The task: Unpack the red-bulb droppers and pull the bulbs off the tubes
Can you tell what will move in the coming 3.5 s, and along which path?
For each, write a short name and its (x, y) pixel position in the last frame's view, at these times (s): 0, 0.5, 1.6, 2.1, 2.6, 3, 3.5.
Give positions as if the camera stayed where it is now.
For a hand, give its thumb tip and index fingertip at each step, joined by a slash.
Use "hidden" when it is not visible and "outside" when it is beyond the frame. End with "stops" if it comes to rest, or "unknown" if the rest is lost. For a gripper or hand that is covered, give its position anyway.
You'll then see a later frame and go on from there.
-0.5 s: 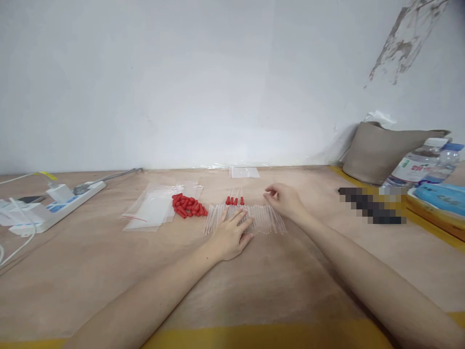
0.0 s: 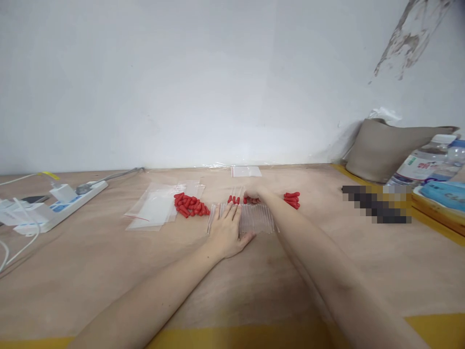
clear dropper with red bulb: (246, 197) (254, 200) (251, 217) stops
left hand: (255, 233)/(243, 207) (243, 214)/(245, 197) (248, 214)/(246, 217) (245, 211)/(243, 217) (246, 213)/(244, 216) (245, 210)/(243, 220) (246, 213)/(244, 217)
right hand: (241, 197)/(244, 200) (264, 207)/(267, 210) (255, 216)/(257, 218) (258, 213)/(255, 213) (252, 218)/(254, 221) (262, 212)/(255, 214) (255, 218)/(260, 222)

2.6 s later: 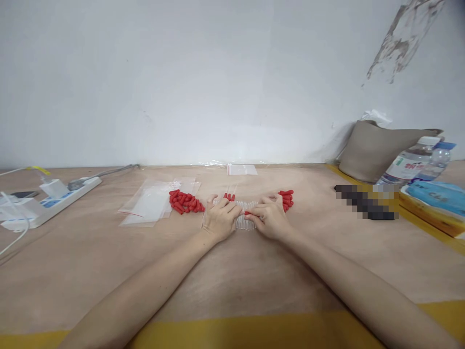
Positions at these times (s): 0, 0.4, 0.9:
right hand: (246, 214)/(247, 218) (256, 209)/(249, 210) (248, 214)/(254, 219)

